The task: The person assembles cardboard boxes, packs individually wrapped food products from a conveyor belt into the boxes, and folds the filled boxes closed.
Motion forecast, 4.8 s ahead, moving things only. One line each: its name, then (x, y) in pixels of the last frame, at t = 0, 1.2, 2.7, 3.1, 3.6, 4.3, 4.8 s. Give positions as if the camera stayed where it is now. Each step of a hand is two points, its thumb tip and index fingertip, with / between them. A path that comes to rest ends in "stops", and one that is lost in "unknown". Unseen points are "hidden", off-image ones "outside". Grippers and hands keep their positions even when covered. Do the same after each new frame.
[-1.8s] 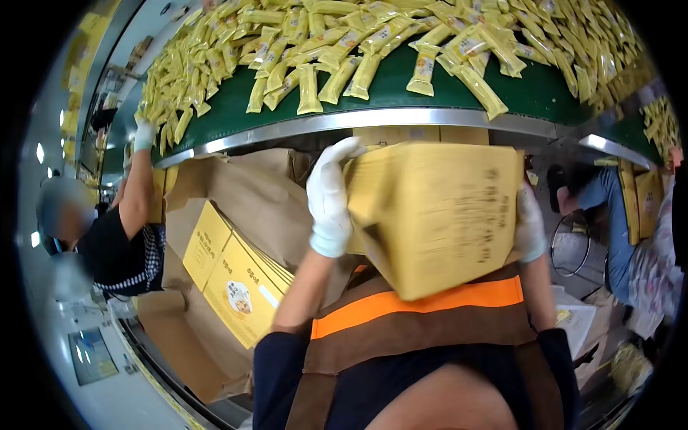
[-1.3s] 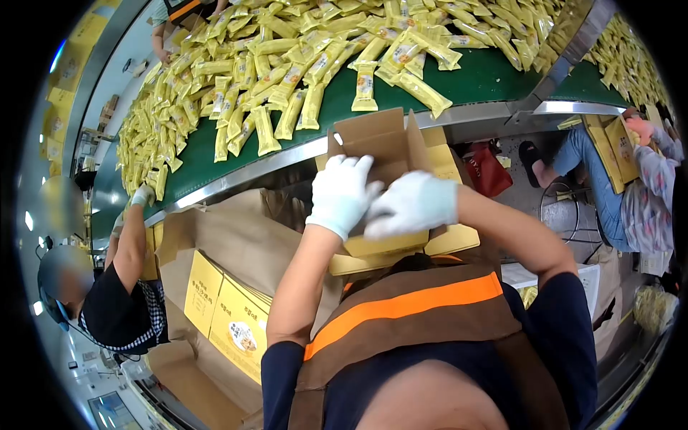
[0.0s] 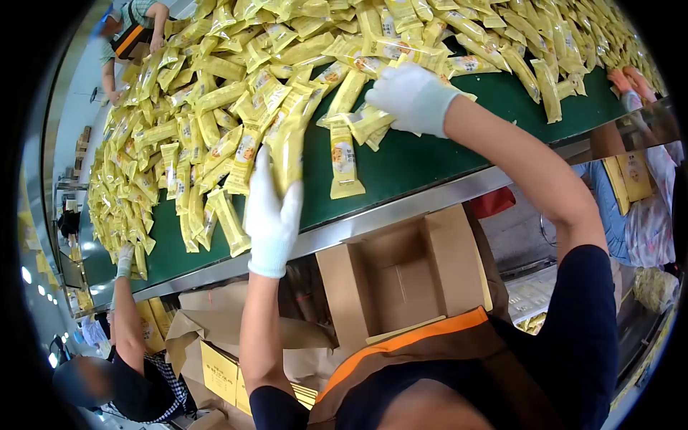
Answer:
bunch of yellow snack packets: (286, 159) (315, 190) (274, 177) (280, 183) (240, 222) (433, 245) (426, 244)
bunch of yellow snack packets: (371, 120) (410, 88) (420, 115) (457, 160) (476, 221) (429, 322) (441, 295)
left hand: (301, 183)/(269, 145) (314, 213)/(288, 171) (287, 211)/(252, 162) (294, 216)/(255, 166) (260, 252)/(236, 206) (422, 264)/(434, 226) (340, 214)/(337, 190)
right hand: (397, 119)/(382, 102) (419, 115)/(421, 77) (440, 139)/(418, 86) (476, 180)/(460, 128) (504, 278)/(457, 187) (450, 333)/(416, 314) (421, 271)/(399, 265)

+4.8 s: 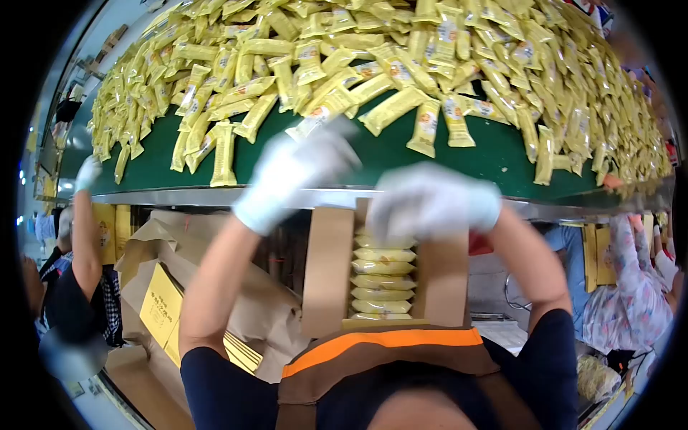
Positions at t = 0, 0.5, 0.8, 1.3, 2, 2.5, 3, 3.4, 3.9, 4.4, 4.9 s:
bunch of yellow snack packets: (224, 154) (266, 137) (331, 120) (337, 145) (346, 160) (341, 160) (375, 129) (372, 138) (360, 96) (374, 131) (327, 138)
bunch of yellow snack packets: hidden hidden (440, 95) (494, 121) (432, 179) (472, 111) (478, 153) (425, 94) (478, 167) (487, 152) (456, 211)
left hand: (336, 171)/(340, 153) (265, 152)/(257, 116) (313, 144)/(321, 98) (328, 162)/(322, 122) (336, 188)/(337, 150) (338, 192)/(324, 142) (368, 160)/(370, 108) (361, 168)/(369, 114) (367, 133)/(344, 64) (370, 170)/(364, 112) (350, 170)/(328, 123)
right hand: (389, 234)/(371, 227) (358, 111)/(354, 86) (468, 136)/(447, 124) (494, 133)/(495, 138) (442, 199)/(445, 161) (479, 97)/(472, 98) (480, 176)/(492, 133) (419, 85)/(422, 77) (481, 193)/(488, 148) (492, 178)/(505, 138) (474, 259)/(464, 197)

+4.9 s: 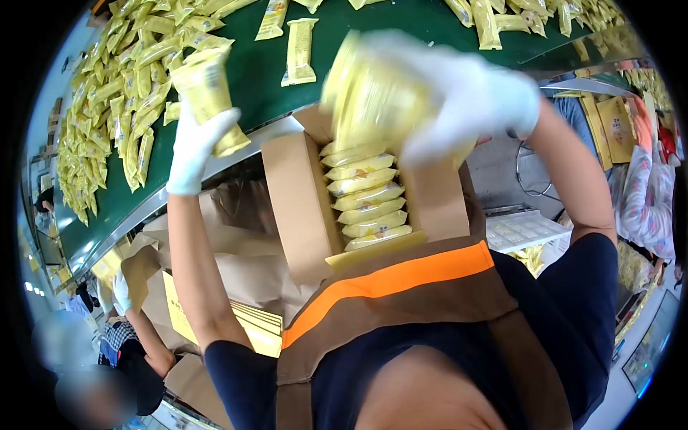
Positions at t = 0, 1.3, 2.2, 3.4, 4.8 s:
yellow cardboard box: (365, 193) (365, 193) (365, 193) (384, 184) hidden
bunch of yellow snack packets: (210, 95) (365, 150) (365, 150) hidden hidden
bunch of yellow snack packets: (374, 99) (380, 208) (380, 208) hidden hidden
bunch of yellow snack packets: hidden (193, 107) (214, 82) (395, 152) hidden
bunch of yellow snack packets: hidden outside (377, 15) (388, 214) hidden
left hand: (235, 112)/(212, 79) (187, 120)/(186, 98) (223, 97)/(200, 81) (392, 165)/(395, 124) unknown
right hand: (401, 148)/(359, 79) outside (384, 28)/(390, 8) (461, 185)/(434, 185) unknown

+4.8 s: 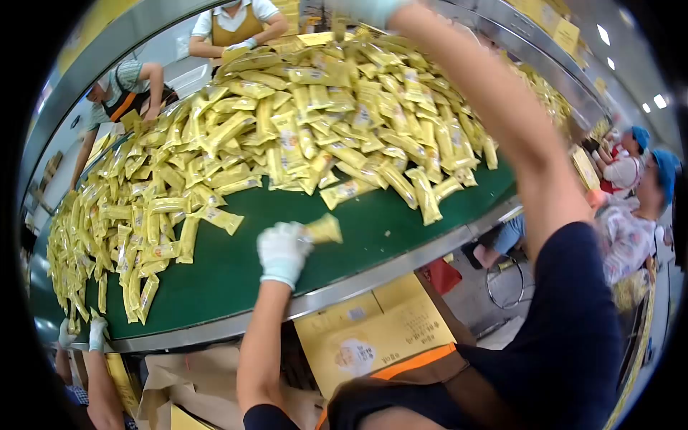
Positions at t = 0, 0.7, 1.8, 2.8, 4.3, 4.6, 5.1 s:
yellow cardboard box: (374, 335) (386, 342) (423, 365) (389, 356) (393, 335) (387, 328) (387, 328)

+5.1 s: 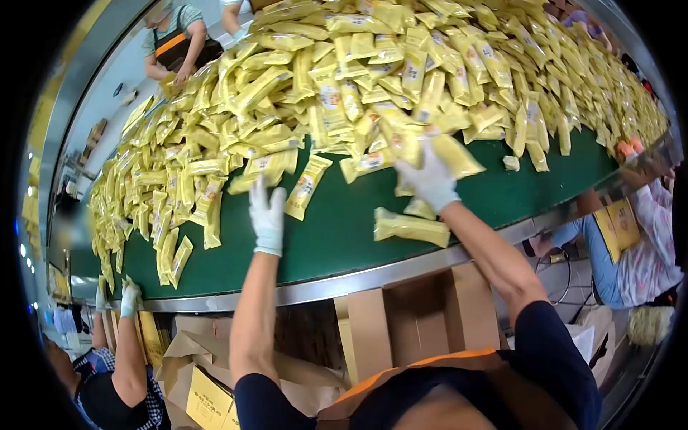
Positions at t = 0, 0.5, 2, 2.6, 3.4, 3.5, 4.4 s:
bunch of yellow snack packets: hidden hidden (313, 225) (256, 243) (311, 274) (308, 264) (306, 268)
bunch of yellow snack packets: hidden hidden hidden hidden (364, 228) (380, 242) (405, 208)
left hand: (278, 193)/(259, 177) (384, 279)/(387, 223) (316, 236)/(298, 219) (274, 259)/(258, 246) (300, 288)/(295, 261) (297, 280)/(292, 254) (301, 291)/(285, 252)
right hand: (395, 171)/(416, 143) (413, 124)/(410, 98) (385, 154)/(390, 118) (439, 249)/(423, 227) (378, 245)/(381, 224) (393, 242)/(394, 225) (421, 231)/(419, 196)

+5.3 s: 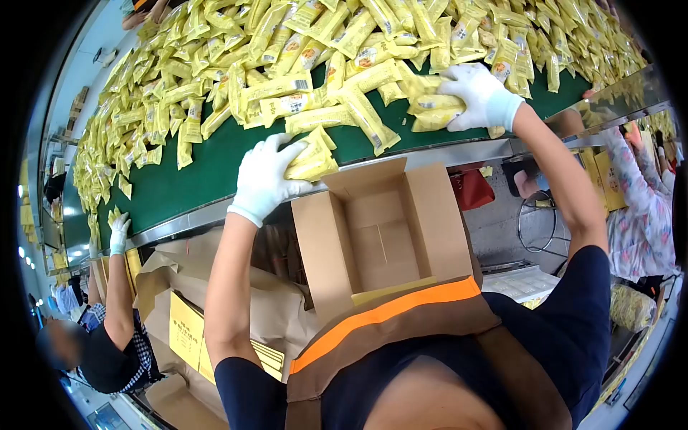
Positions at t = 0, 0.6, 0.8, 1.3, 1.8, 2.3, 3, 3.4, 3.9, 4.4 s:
bunch of yellow snack packets: (312, 157) (320, 159) (296, 144) (315, 129) (330, 138) (347, 145) (398, 222) (395, 221) (377, 213) (377, 213)
bunch of yellow snack packets: (435, 110) (419, 113) (373, 112) (373, 132) (443, 127) (436, 130) (372, 290) (382, 281) (385, 263) (385, 263)
bunch of yellow snack packets: hidden hidden hidden hidden hidden hidden hidden hidden (269, 85) (273, 106)
left hand: (309, 187)/(302, 144) (317, 190)/(303, 133) (302, 176)/(280, 115) (315, 169)/(307, 118) (331, 165)/(320, 114) (345, 167)/(333, 109) (382, 246)/(402, 191) (386, 229)/(401, 207) (301, 114)/(296, 81) (282, 133)/(265, 104)
right hand: (455, 130)/(445, 99) (429, 138)/(429, 112) (362, 119)/(361, 110) (342, 134)/(340, 129) (457, 156)/(460, 114) (448, 150)/(444, 95) (384, 285)/(363, 272) (402, 296)/(398, 291) (332, 66)/(335, 24) (374, 131)/(377, 112)

